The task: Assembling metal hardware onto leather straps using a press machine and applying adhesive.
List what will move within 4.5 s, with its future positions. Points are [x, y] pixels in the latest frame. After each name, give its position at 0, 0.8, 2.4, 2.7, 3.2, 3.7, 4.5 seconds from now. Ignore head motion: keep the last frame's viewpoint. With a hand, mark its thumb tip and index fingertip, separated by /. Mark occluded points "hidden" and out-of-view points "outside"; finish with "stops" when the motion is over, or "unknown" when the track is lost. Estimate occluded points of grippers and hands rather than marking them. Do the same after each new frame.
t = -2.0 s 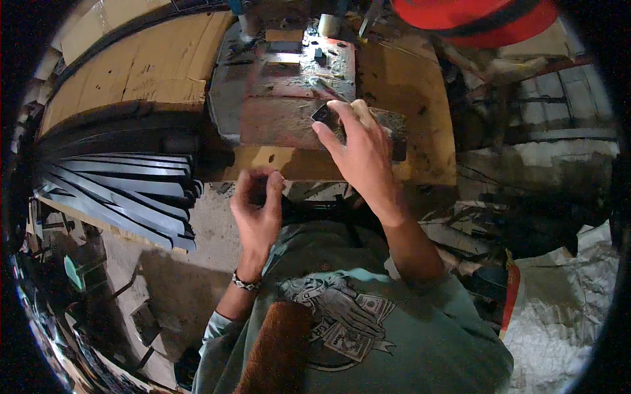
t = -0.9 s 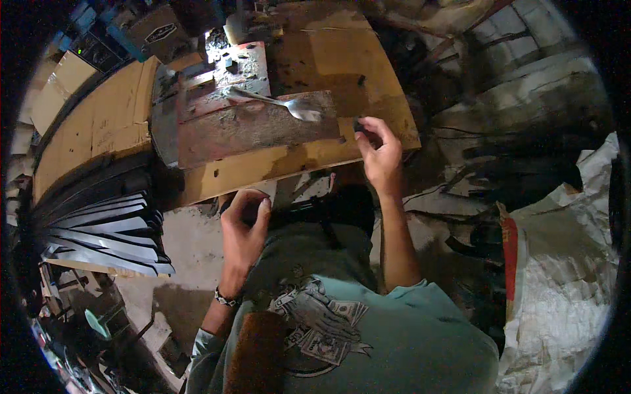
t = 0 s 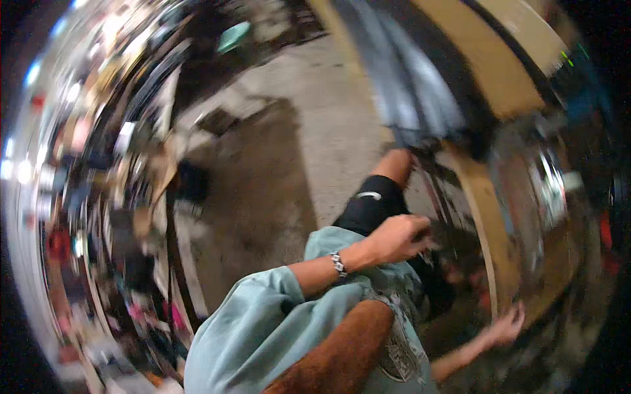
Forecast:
small black leather patch: hidden hidden hidden [174, 281] [171, 293] [86, 204] [118, 117]
left hand: [427, 240]/[421, 233] [377, 194]/[351, 171] [172, 260]/[172, 267] [175, 272]/[171, 278] [170, 286]/[168, 293] [95, 198]/[76, 212] [124, 115]/[104, 121]
right hand: [516, 307]/[520, 303] [405, 210]/[406, 191] [409, 203]/[414, 199] [389, 200]/[391, 195] [310, 145]/[320, 143] [180, 155]/[190, 155] [123, 112]/[123, 124]

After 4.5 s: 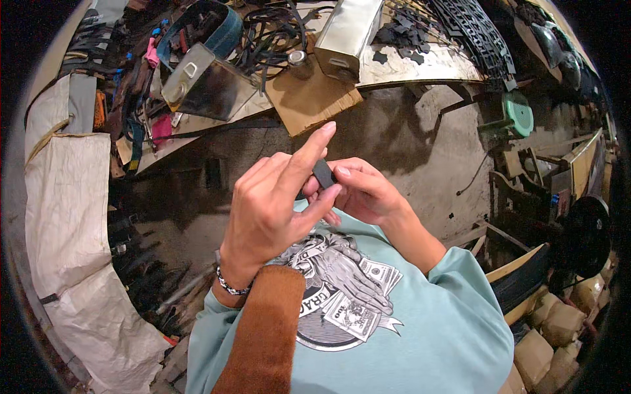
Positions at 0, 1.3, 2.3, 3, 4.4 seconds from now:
small black leather patch: [323, 174] [299, 176] [320, 71] hidden [314, 93]
left hand: [324, 190]/[324, 128] [296, 186]/[296, 167] [313, 73]/[312, 68] [352, 85]/[359, 77] [309, 90]/[312, 92]
right hand: [342, 167]/[309, 187] [305, 182]/[306, 181] [357, 82]/[344, 85] [364, 97]/[373, 93] [392, 88]/[402, 73]

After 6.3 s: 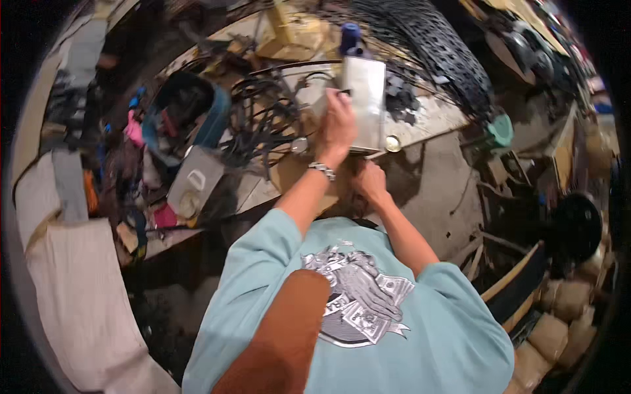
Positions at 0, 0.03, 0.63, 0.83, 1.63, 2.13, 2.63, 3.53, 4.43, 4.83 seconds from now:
small black leather patch: [345, 93] [346, 93] [333, 94] [333, 92] [355, 100] [358, 101] [360, 102] [285, 110] [175, 160] hidden
round silver screw cap: [187, 204] [187, 204] [187, 204] [187, 204] [187, 204] [187, 204] [187, 204] [187, 204] [204, 201] [204, 199]
small gold-lined can cap: [392, 144] [392, 144] [392, 144] [392, 144] [358, 158] [356, 159] hidden hidden hidden hidden
left hand: [338, 94]/[334, 94] [343, 95]/[339, 94] [332, 98]/[328, 98] [331, 94]/[326, 90] [352, 101]/[348, 86] [355, 102]/[349, 81] [357, 102]/[352, 87] [283, 117]/[280, 109] [174, 158]/[176, 159] [174, 159]/[175, 159]
right hand: [351, 171]/[358, 170] [352, 171]/[360, 171] [359, 182]/[361, 166] [386, 167]/[399, 150] [348, 162]/[346, 162] [351, 164]/[347, 157] [351, 163]/[350, 160] [349, 190]/[348, 192] [208, 214]/[204, 191] [207, 214]/[203, 188]

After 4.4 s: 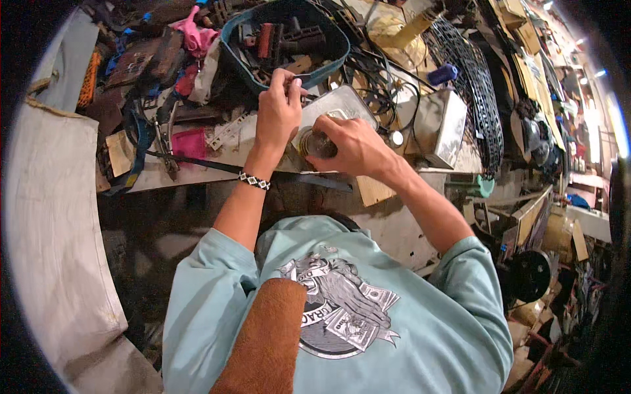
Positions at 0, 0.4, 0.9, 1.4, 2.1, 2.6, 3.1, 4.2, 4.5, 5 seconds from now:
small black leather patch: [296, 81] hidden hidden hidden [299, 132] [317, 99] [255, 76] [299, 114] [292, 123] [290, 131]
glue-stained rectangular metal can: [333, 116] [333, 116] [333, 116] [331, 129] [332, 171] [334, 160] [309, 140] [293, 154] [296, 162] [293, 168]
round silver screw cap: [319, 144] [322, 142] [337, 164] [373, 177] [368, 169] stops
left hand: [299, 78]/[295, 80] [303, 80]/[298, 79] [296, 77]/[290, 76] [295, 88]/[289, 91] [298, 136]/[292, 133] [309, 100]/[314, 103] [251, 80]/[252, 79] [302, 114]/[293, 112] [291, 122]/[285, 120] [290, 130]/[285, 127]
right hand: [316, 160]/[324, 133] [315, 159]/[326, 129] [332, 178]/[338, 145] [364, 182]/[375, 168] [379, 182]/[375, 166] [367, 157]/[358, 154] [336, 108]/[325, 108] [323, 134]/[313, 126] [341, 170]/[335, 163] [321, 193]/[312, 173]

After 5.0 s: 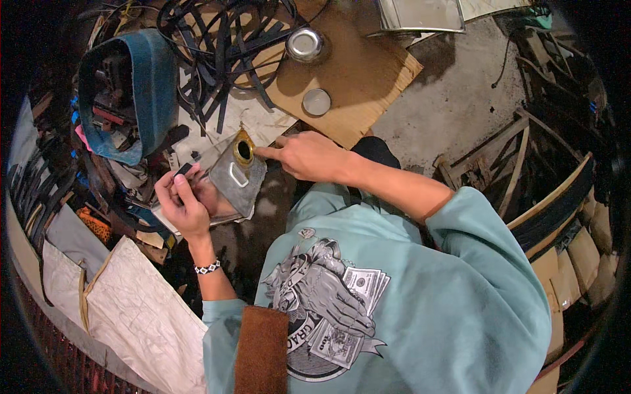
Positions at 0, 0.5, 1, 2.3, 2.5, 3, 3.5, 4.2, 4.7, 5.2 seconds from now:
small black leather patch: [184, 170] [162, 198] [168, 215] [167, 237] [154, 231] hidden hidden hidden hidden hidden
glue-stained rectangular metal can: [227, 181] [217, 189] [210, 188] [210, 188] [213, 191] [208, 190] [201, 192] [178, 177] [169, 163] [165, 170]
left hand: [180, 176]/[180, 171] [156, 208]/[158, 201] [159, 225]/[163, 219] [163, 240]/[165, 230] [147, 236]/[145, 238] [153, 240]/[155, 241] [136, 234]/[136, 238] [112, 208]/[112, 212] [103, 192]/[104, 195] [103, 203]/[105, 204]
right hand: [287, 162]/[262, 149] [286, 150]/[256, 143] [297, 159]/[266, 137] [287, 162]/[265, 144] [267, 180]/[278, 160] [243, 178]/[264, 185] [244, 181]/[263, 191] [222, 187]/[231, 190] [213, 186]/[226, 194] [207, 188]/[222, 196]

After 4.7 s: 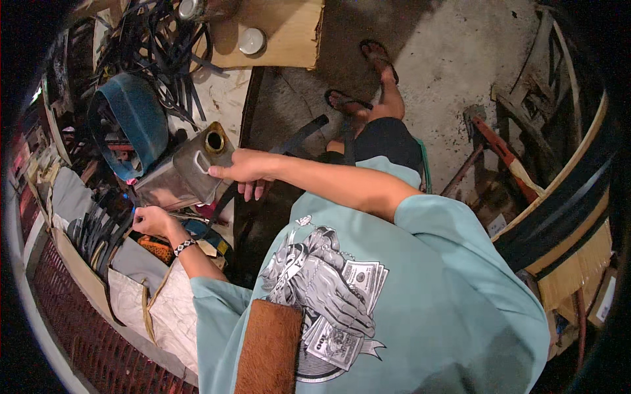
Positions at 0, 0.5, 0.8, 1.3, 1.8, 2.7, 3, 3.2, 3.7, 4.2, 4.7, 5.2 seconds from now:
small black leather patch: hidden hidden hidden hidden hidden hidden hidden hidden hidden [208, 231] [250, 192] [255, 194]
glue-stained rectangular metal can: [189, 171] [189, 179] [192, 182] [197, 182] [192, 173] [194, 173] [194, 173] [194, 173] [189, 175] [190, 173] [185, 174] [182, 176]
left hand: [134, 210]/[140, 214] [136, 219]/[141, 221] [140, 217]/[143, 221] [143, 221]/[146, 223] [140, 216]/[142, 219] [140, 209]/[144, 213] [140, 211]/[144, 214] [139, 210]/[144, 214] [147, 243]/[150, 241] [204, 240]/[205, 227] [236, 208]/[242, 182] [243, 210]/[244, 181]
right hand: [208, 172]/[241, 181] [209, 177]/[240, 185] [214, 182]/[243, 188] [222, 180]/[248, 184] [213, 166]/[238, 176] [243, 140]/[219, 137] [246, 144]/[219, 138] [247, 141]/[220, 136] [222, 148]/[232, 145] [230, 144]/[231, 142] [245, 146]/[215, 138] [240, 158]/[223, 144]

